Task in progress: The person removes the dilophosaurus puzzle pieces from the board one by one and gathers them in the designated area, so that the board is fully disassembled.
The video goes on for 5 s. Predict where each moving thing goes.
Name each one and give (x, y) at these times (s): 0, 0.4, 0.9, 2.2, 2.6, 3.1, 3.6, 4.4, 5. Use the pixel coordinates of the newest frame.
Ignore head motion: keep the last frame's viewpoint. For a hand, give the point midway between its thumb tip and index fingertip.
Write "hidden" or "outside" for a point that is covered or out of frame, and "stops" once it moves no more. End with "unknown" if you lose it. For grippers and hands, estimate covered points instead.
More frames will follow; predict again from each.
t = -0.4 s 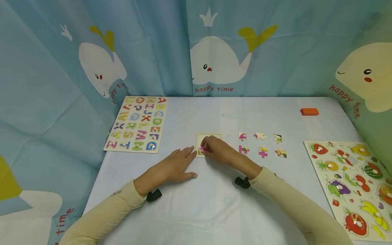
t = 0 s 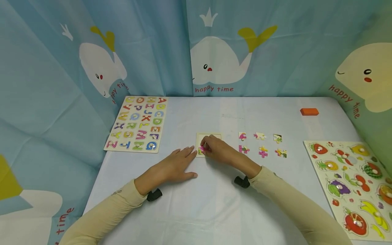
pink and green corner jigsaw piece: (202, 150) (202, 149) (205, 149) (245, 163) stops
right hand: (211, 149) (211, 149) (213, 147) (252, 159) (249, 155) (224, 149) (220, 151) stops

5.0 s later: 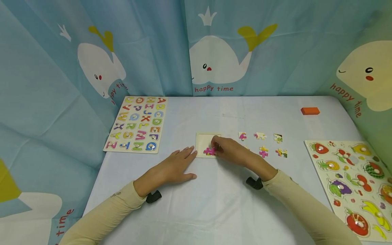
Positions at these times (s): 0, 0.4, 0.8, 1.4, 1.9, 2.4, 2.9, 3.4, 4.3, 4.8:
pink edge jigsaw piece: (211, 150) (218, 146) (246, 148) (261, 167) stops
green and pink corner jigsaw piece: (218, 151) (218, 151) (218, 151) (218, 151) (218, 151) (218, 151) (218, 151) (219, 150) (219, 148) (249, 146)
right hand: (221, 151) (231, 146) (260, 150) (274, 167) (272, 165) (251, 154) (231, 151) (226, 151) (228, 147) (259, 147)

